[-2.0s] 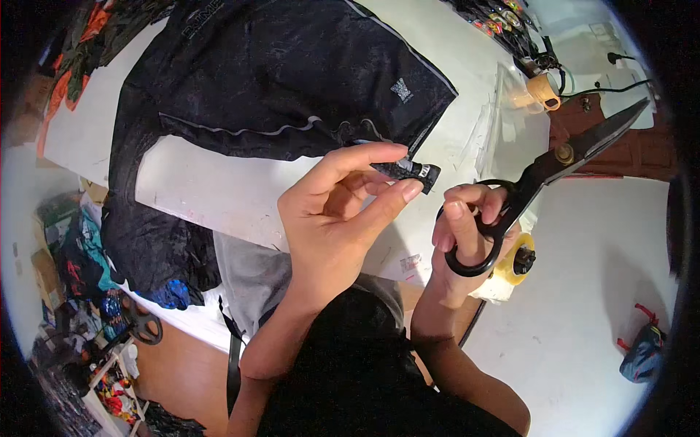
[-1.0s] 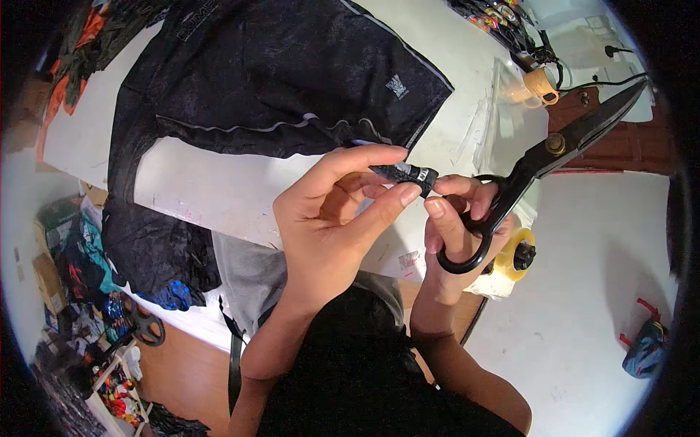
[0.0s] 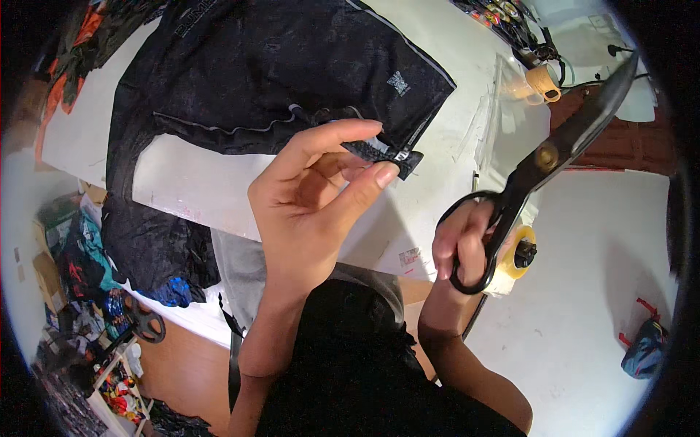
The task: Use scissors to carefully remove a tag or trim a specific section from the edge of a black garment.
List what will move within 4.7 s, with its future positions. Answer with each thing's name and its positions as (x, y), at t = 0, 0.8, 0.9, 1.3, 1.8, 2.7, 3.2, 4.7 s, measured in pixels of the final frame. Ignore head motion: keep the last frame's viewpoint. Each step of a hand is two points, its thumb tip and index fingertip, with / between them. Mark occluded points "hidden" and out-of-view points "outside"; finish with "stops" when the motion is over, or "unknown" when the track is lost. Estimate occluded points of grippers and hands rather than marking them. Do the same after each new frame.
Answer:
large black tailor's scissors: (538, 166) (432, 250) (431, 248) (432, 244) (432, 245) (449, 248) (445, 251) (472, 178)
black long-sleeved garment with grey seams: (273, 70) (220, 75) (217, 76) (209, 79) (209, 81) (211, 81) (208, 88) (272, 66)
left hand: (387, 179)/(370, 130) (374, 143)/(344, 81) (377, 142)/(348, 81) (372, 142)/(343, 77) (372, 145)/(339, 82) (374, 151)/(328, 62) (377, 160)/(356, 88) (167, 186)/(163, 177)
right hand: (459, 242)/(476, 243) (490, 304)/(438, 302) (489, 302)/(439, 300) (481, 307)/(440, 296) (479, 305)/(439, 294) (505, 302)/(460, 289) (497, 297)/(459, 300) (481, 224)/(456, 238)

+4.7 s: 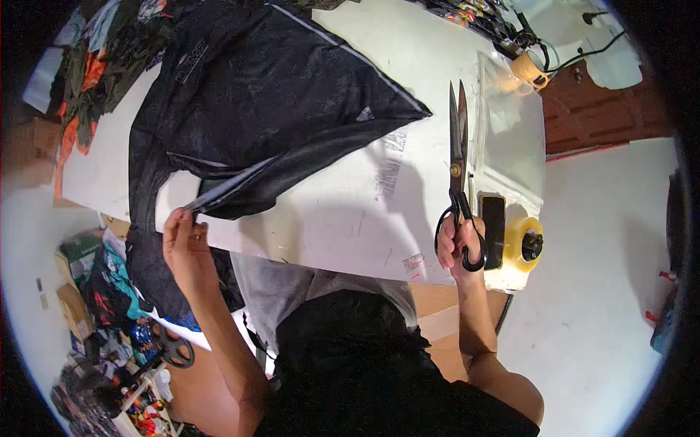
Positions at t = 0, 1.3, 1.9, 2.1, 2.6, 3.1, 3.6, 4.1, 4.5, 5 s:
large black tailor's scissors: (457, 178) (440, 136) (437, 144) (449, 146) (454, 152) (449, 154) (449, 224) (443, 233) (442, 236) (426, 231)
black long-sleeved garment with grey seams: (262, 104) (288, 98) (246, 130) (242, 136) (245, 144) (237, 153) (215, 159) (205, 165) (204, 169) (198, 169)
left hand: (185, 217)/(181, 210) (368, 175)/(376, 160) (359, 195)/(361, 182) (363, 195)/(363, 184) (381, 194)/(381, 177) (371, 192)/(360, 166) (335, 156)/(319, 117) (324, 156)/(305, 115) (324, 161)/(301, 118) (319, 160)/(293, 120)
right hand: (470, 220)/(451, 238) (405, 176)/(419, 180) (399, 185)/(417, 192) (405, 190)/(425, 197) (410, 196)/(431, 201) (409, 210)/(428, 216) (466, 296)/(457, 273) (475, 303)/(462, 281) (476, 303)/(460, 285) (462, 299)/(442, 284)

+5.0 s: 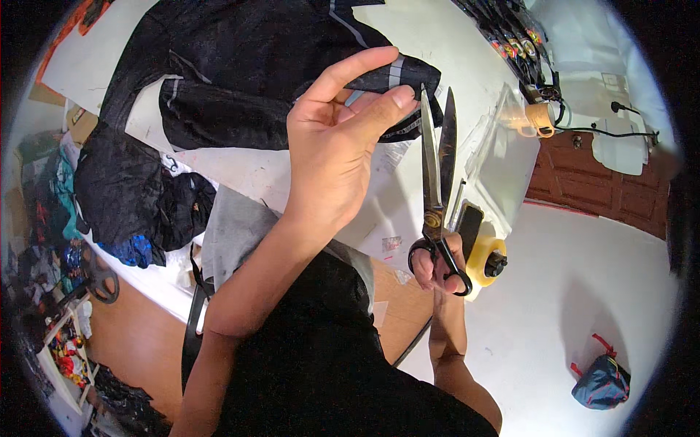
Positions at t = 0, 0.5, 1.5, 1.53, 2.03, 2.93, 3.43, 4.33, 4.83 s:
large black tailor's scissors: (433, 216) (423, 210) (425, 210) (427, 210) (481, 175) (552, 131) (558, 153) (549, 154) (552, 166)
black long-sleeved garment with grey seams: (252, 49) (245, 48) (250, 48) (249, 49) (264, 49) (272, 47) (275, 46) (312, 45) (312, 43)
left hand: (405, 102)/(391, 53) (399, 93)/(386, 45) (397, 103)/(386, 52) (394, 103)/(382, 51) (416, 118)/(404, 70) (426, 135)/(419, 95) (429, 141)/(420, 99) (430, 150)/(423, 107) (432, 147)/(424, 104)
right hand: (456, 289)/(429, 271) (442, 284)/(419, 266) (438, 281)/(427, 275) (436, 280)/(428, 277) (442, 253)/(436, 239) (444, 136)/(476, 155) (462, 149)/(485, 174) (447, 153)/(475, 175) (462, 153)/(482, 181)

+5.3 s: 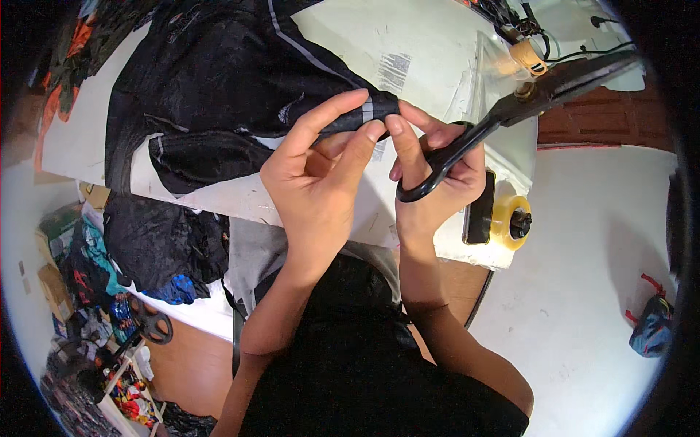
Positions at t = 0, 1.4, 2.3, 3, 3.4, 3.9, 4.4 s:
large black tailor's scissors: (514, 105) (418, 214) (427, 222) (444, 189) (415, 188) (396, 198) (402, 195)
black long-sleeved garment with grey seams: (224, 85) (201, 90) (198, 93) (198, 98) (205, 97) (196, 104) (181, 115)
left hand: (373, 133)/(356, 96) (348, 105)/(319, 60) (343, 107)/(310, 54) (350, 120)/(321, 70) (301, 142)/(291, 130) (293, 115)/(312, 122) (284, 107)/(310, 105)
right hand: (395, 124)/(432, 139) (454, 295)/(434, 272) (470, 290)/(440, 276) (488, 261)/(451, 255) (454, 257)/(432, 258) (435, 267)/(427, 258) (459, 260)/(432, 256)

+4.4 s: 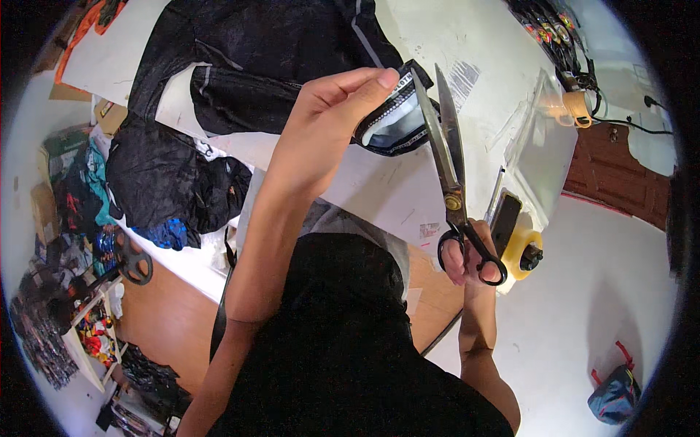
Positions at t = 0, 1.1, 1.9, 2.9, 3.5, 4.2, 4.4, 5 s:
large black tailor's scissors: (454, 200) (465, 214) (516, 147) (495, 112) (501, 116) (548, 161) (547, 159) (548, 153)
black long-sleeved garment with grey seams: (268, 42) (273, 56) (280, 57) (293, 48) (291, 51) stops
left hand: (390, 77)/(411, 85) (402, 84)/(424, 99) (382, 73)/(412, 85) (429, 154)/(431, 133) (417, 188)/(423, 194) (438, 141)/(440, 134) (445, 145)/(449, 140) (432, 139)/(436, 137)
right hand: (495, 276)/(462, 265) (500, 288)/(471, 258) (495, 223)/(481, 206) (455, 152)/(468, 157) (466, 146)/(481, 152) (456, 162)/(489, 174) (457, 145)/(482, 162) (490, 150)/(506, 169)

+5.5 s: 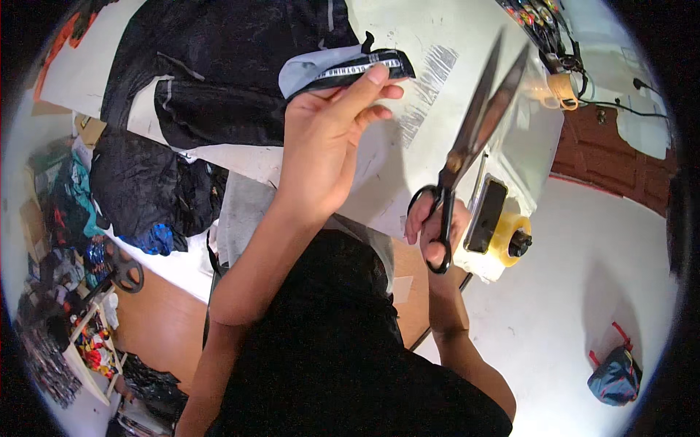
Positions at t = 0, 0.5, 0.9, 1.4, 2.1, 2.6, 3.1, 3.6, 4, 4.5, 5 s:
large black tailor's scissors: (454, 166) (416, 188) (425, 188) (421, 184) (430, 180) (432, 184) (432, 195) (441, 188) (440, 188) (452, 174) (541, 110)
black long-sleeved garment with grey seams: (241, 46) (221, 44) (218, 48) (217, 51) (212, 59) (211, 61) (205, 61) (204, 59) (206, 58) (205, 46) (229, 35)
left hand: (371, 76)/(392, 76) (362, 52)/(393, 54) (375, 56)/(396, 56) (351, 50)/(373, 49) (375, 59)/(390, 59) (378, 64)/(394, 61) (368, 57)/(367, 51) (383, 70)/(376, 51) (370, 63)/(373, 45) (374, 74)/(379, 57) (397, 124)/(400, 116)
right hand: (429, 258)/(422, 220) (422, 277)/(419, 241) (437, 275)/(428, 241) (442, 269)/(427, 235) (442, 258)/(435, 235) (436, 259)/(436, 237) (456, 277)/(439, 246) (461, 265)/(446, 243) (448, 254)/(448, 246) (426, 256)/(441, 234) (424, 141)/(460, 153)

